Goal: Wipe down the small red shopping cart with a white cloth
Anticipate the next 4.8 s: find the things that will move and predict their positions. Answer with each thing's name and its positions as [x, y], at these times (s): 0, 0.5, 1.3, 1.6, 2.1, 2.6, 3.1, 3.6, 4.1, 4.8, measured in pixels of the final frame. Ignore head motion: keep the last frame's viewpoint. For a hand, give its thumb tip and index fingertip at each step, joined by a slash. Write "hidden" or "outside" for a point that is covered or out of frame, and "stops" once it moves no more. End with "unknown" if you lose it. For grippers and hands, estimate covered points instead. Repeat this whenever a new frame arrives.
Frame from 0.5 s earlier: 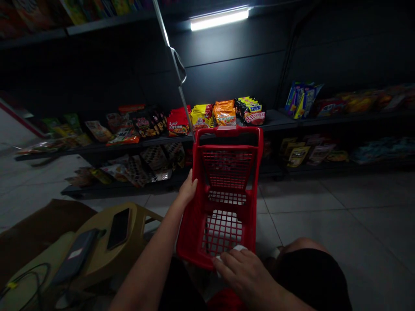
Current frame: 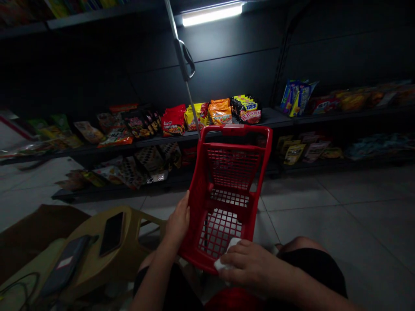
small red shopping cart: [226, 197] [227, 188] [232, 184] [229, 183] [219, 184] [215, 185] [215, 180] [218, 184] [221, 181] [232, 179]
white cloth: [227, 255] [247, 198] [249, 244] [256, 205] [241, 203] [238, 184] [235, 215] [235, 228] [229, 228] [231, 210]
left hand: [188, 208]/[189, 191] [195, 195]/[193, 181] [239, 214]/[239, 201] [238, 215]/[240, 204] [233, 219]/[234, 208] [234, 219]/[232, 204] [230, 214]/[229, 201] [235, 201]/[231, 187] [231, 202]/[228, 190] [227, 211]/[227, 198]
right hand: [230, 278]/[219, 273] [249, 210]/[244, 205] [253, 252]/[255, 242] [261, 210]/[262, 202] [243, 205]/[241, 197] [238, 184]/[238, 177] [236, 213]/[237, 205] [235, 224]/[235, 214] [227, 225]/[227, 215] [229, 218]/[228, 210]

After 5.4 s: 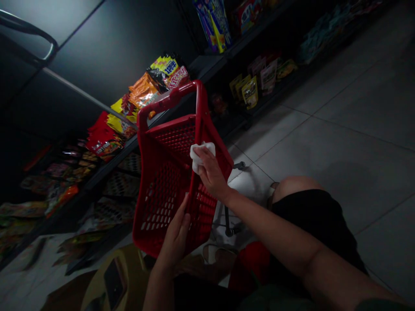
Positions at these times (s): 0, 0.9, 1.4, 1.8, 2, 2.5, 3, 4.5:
small red shopping cart: [178, 173] [173, 180] [171, 179] [169, 179] [167, 181] [170, 176] [170, 173] [167, 176]
white cloth: [201, 155] [191, 167] [194, 140] [188, 225] [193, 191] [193, 220] [186, 254] [199, 203]
right hand: [201, 169]/[194, 153] [194, 171]/[193, 161] [194, 142]/[196, 133] [185, 231]/[183, 219] [195, 189]/[194, 181] [194, 215]/[190, 208] [186, 249]/[179, 242] [200, 213]/[192, 205]

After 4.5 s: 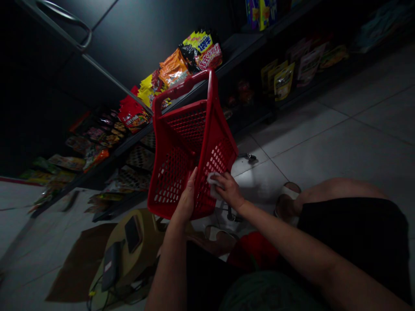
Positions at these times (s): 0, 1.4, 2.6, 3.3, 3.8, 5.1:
white cloth: [215, 182] [201, 224] [228, 165] [215, 176] [220, 164] [232, 153]
left hand: [190, 180]/[196, 168] [198, 181]/[198, 168] [196, 185]/[195, 171] [196, 187]/[196, 172] [196, 187]/[194, 171] [202, 175]/[199, 163]
right hand: [214, 192]/[208, 183] [201, 221]/[200, 206] [227, 167]/[231, 160] [214, 182]/[212, 174] [225, 163]/[227, 155] [229, 151]/[232, 145]

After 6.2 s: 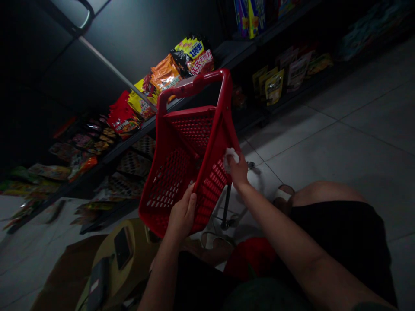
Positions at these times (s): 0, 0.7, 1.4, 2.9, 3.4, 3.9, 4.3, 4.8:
white cloth: [230, 158] [241, 155] [227, 172] [234, 169] [233, 170] [235, 178] stops
left hand: [193, 194]/[195, 183] [195, 192]/[197, 181] [188, 191]/[191, 183] [186, 192]/[188, 183] [184, 193]/[187, 184] [184, 193]/[186, 184] stops
right hand: [226, 159]/[227, 155] [237, 160]/[235, 154] [227, 171]/[229, 164] [230, 172]/[231, 162] [233, 175]/[233, 167] [236, 175]/[234, 170] [229, 174]/[230, 170] [233, 177]/[234, 172]

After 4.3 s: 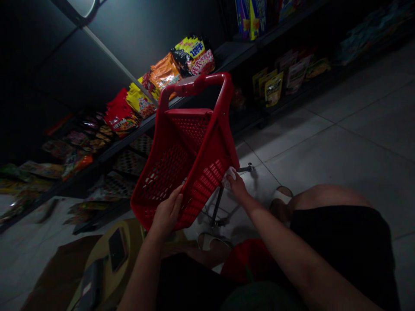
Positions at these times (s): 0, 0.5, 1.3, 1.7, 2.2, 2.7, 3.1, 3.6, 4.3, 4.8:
white cloth: [229, 176] [231, 178] [226, 177] [225, 176] [224, 172] [220, 174] [221, 171] [211, 183] [211, 179] [210, 179]
left hand: [180, 195]/[183, 186] [180, 196]/[182, 187] [182, 193]/[184, 184] [183, 193]/[185, 184] [184, 192]/[186, 182] [184, 191]/[186, 181] [184, 191]/[185, 182] [185, 189]/[187, 180] [187, 188]/[188, 179] [188, 186]/[191, 177]
right hand: [228, 176]/[228, 171] [231, 178]/[232, 173] [224, 179]/[225, 172] [224, 178]/[225, 170] [223, 177]/[223, 168] [218, 179]/[217, 170] [221, 173]/[220, 165] [212, 184]/[210, 175] [210, 184]/[206, 174] [207, 187]/[205, 175]

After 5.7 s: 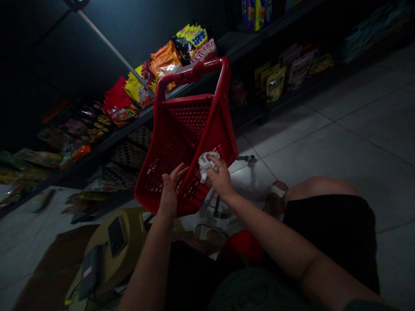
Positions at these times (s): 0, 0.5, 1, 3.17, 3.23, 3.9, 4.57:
white cloth: [207, 164] [200, 173] [183, 216] hidden [186, 222] [194, 217] [215, 174]
left hand: [163, 175]/[184, 164] [164, 175]/[183, 165] [165, 172]/[185, 165] [183, 174]/[193, 166] [182, 173]/[193, 167] [174, 172]/[193, 167] [175, 173]/[193, 166]
right hand: [205, 174]/[202, 162] [203, 182]/[196, 171] [187, 217]/[178, 204] unknown

